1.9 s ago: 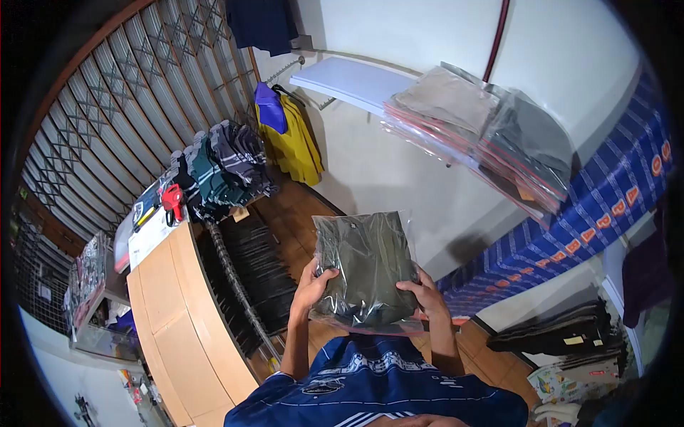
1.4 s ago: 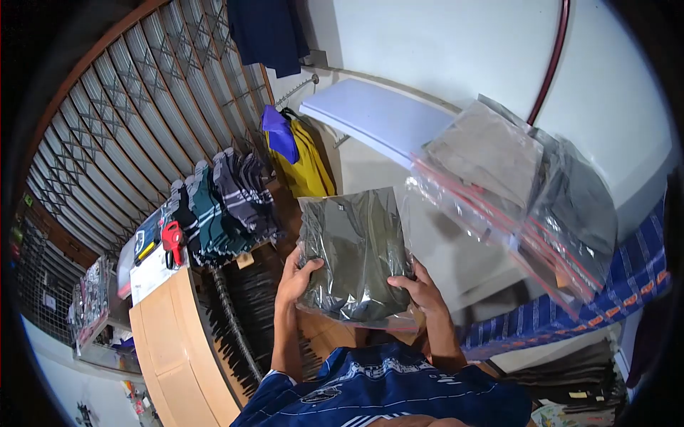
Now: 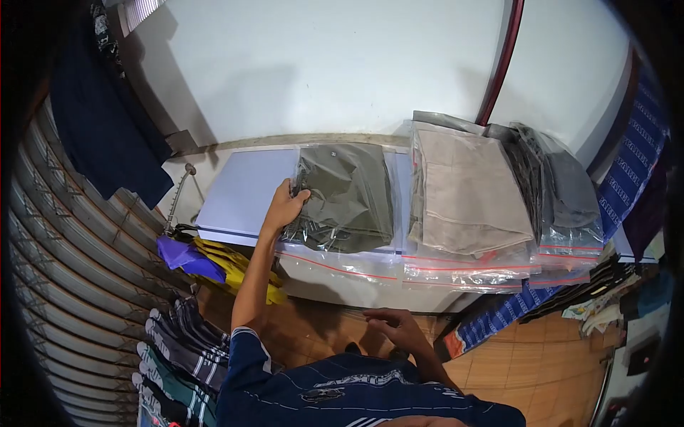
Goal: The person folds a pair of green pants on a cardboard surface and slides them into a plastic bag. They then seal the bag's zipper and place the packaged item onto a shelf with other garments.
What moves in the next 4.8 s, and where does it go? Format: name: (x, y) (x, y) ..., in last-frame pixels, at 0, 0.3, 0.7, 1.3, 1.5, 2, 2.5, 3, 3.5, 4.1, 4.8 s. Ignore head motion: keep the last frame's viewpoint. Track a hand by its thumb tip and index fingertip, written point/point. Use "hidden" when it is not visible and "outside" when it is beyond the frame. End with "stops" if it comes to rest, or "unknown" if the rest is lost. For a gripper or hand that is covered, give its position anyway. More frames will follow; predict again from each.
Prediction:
left hand: (307, 191)/(302, 186) (302, 185)/(285, 173) (494, 344)/(497, 332) (515, 408)/(517, 405) (532, 416)/(533, 414) (569, 424)/(568, 425) (576, 391)/(574, 392) (589, 401)/(587, 401) (612, 401)/(610, 400) (615, 398)/(615, 399) unknown
right hand: (371, 323)/(364, 313) (396, 319)/(392, 308) (462, 348)/(460, 341) outside outside outside outside outside outside unknown

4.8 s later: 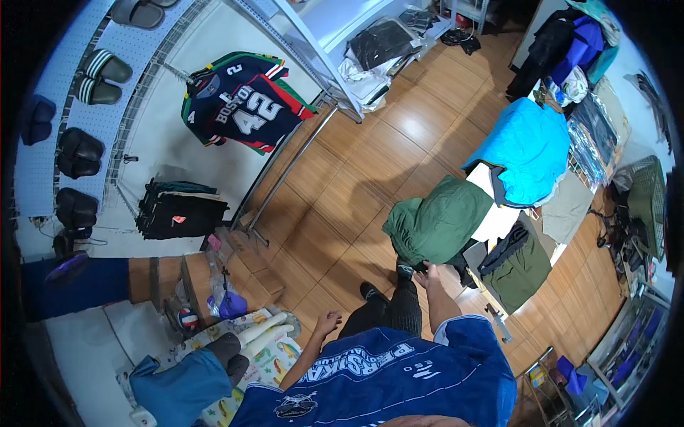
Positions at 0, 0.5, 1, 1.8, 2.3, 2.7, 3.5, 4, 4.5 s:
green drawstring shorts: (438, 219) (439, 226) (417, 295) outside outside outside outside outside outside
left hand: (339, 312)/(339, 312) (343, 302)/(344, 298) (392, 332)/(392, 304) outside outside outside unknown
right hand: (423, 260)/(422, 262) (423, 268)/(435, 265) (424, 332)/(437, 322) outside outside outside outside outside outside

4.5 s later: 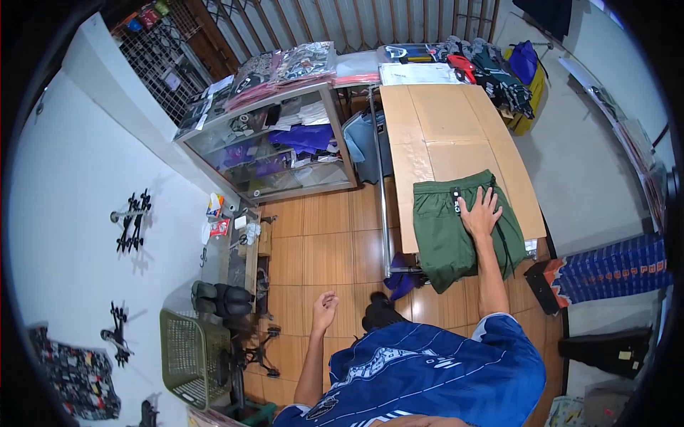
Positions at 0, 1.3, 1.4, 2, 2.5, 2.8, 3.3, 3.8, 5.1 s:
green drawstring shorts: (462, 230) (440, 168) (438, 164) (439, 145) (444, 158) (444, 148) (445, 135) (444, 134) (440, 119)
cardboard folding board: (454, 160) (454, 160) (454, 160) (454, 160) (454, 160) (454, 160) (454, 160) (454, 160) (485, 176)
left hand: (336, 298)/(334, 293) (338, 156)/(340, 154) (343, 141)/(346, 139) (412, 107)/(416, 106) (446, 128)/(458, 124) (443, 114)/(453, 113) (442, 102)/(452, 103) (439, 98)/(446, 94) (422, 91)/(426, 90)
right hand: (461, 201)/(483, 188) (444, 130)/(456, 126) (444, 129)/(455, 125) (449, 120)/(463, 115) (459, 189)/(472, 199) (459, 178)/(474, 185) (460, 160)/(475, 167) (462, 163)/(479, 170) (466, 158)/(470, 155)

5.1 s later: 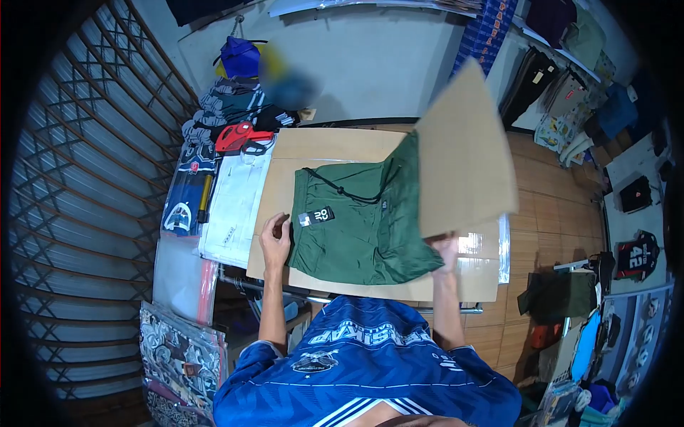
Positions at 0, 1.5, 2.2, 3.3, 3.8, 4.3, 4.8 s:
green drawstring shorts: (363, 222) (328, 217) (328, 219) hidden (320, 201) stops
cardboard folding board: (433, 192) (399, 204) (383, 212) stops
left hand: (286, 223)/(284, 215) (339, 247)/(320, 227) (347, 246)/(311, 226) unknown
right hand: (456, 220)/(434, 208) (386, 250)/(385, 259) (338, 199)/(346, 177) (422, 226)/(441, 210) (421, 222)/(440, 205) (422, 213)/(443, 201) (422, 214)/(443, 203)

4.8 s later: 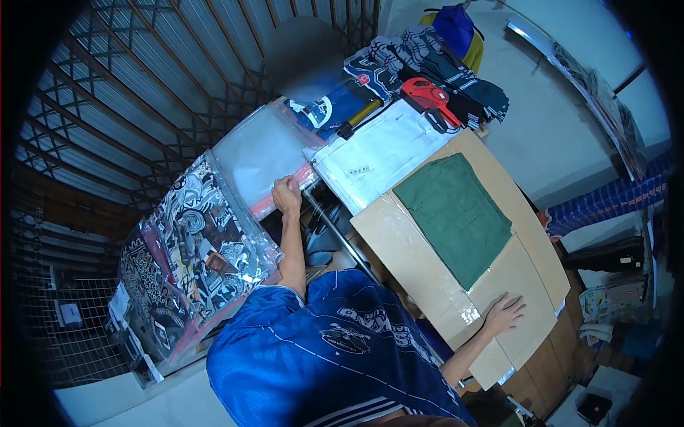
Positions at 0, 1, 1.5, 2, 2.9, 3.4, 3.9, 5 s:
clear plastic zip bag: (267, 155) (267, 154) (278, 151) (431, 188) (545, 333) (550, 351) (534, 346) (530, 338)
left hand: (295, 181)/(291, 178) (285, 175)/(284, 174) (280, 150)/(278, 148) (463, 201)/(461, 197) (515, 380)/(529, 372) (545, 351)/(549, 352) (562, 327)/(562, 321) (555, 304)/(556, 302)
right hand: (508, 294)/(523, 299) (508, 294)/(523, 299) (508, 295)/(522, 299) (502, 300)/(521, 301) (530, 385)/(534, 379) (529, 392)/(530, 389) (519, 377)/(523, 376) (507, 363)/(507, 365)

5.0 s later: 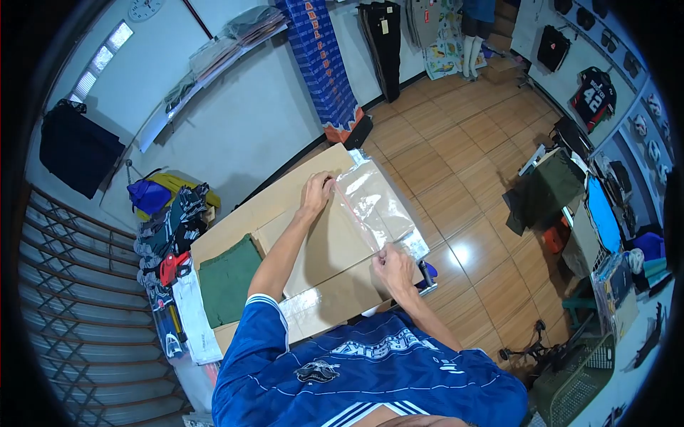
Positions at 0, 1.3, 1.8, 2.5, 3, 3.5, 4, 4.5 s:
green drawstring shorts: (230, 280) (238, 282) (256, 271) (283, 255) (290, 258) (334, 235) (366, 217) (365, 218)
clear plastic zip bag: (376, 208) (343, 227) (340, 228) (344, 225) (343, 229) (343, 229) (353, 221) (354, 223)
left hand: (332, 181)/(331, 178) (253, 286)/(243, 256) unknown
right hand: (378, 258)/(384, 256) (298, 262)/(300, 252) (289, 251)/(295, 250) (288, 264)/(294, 260) (353, 286)/(357, 281) (368, 276)/(373, 267) (419, 248)/(425, 240) (402, 193)/(408, 192)

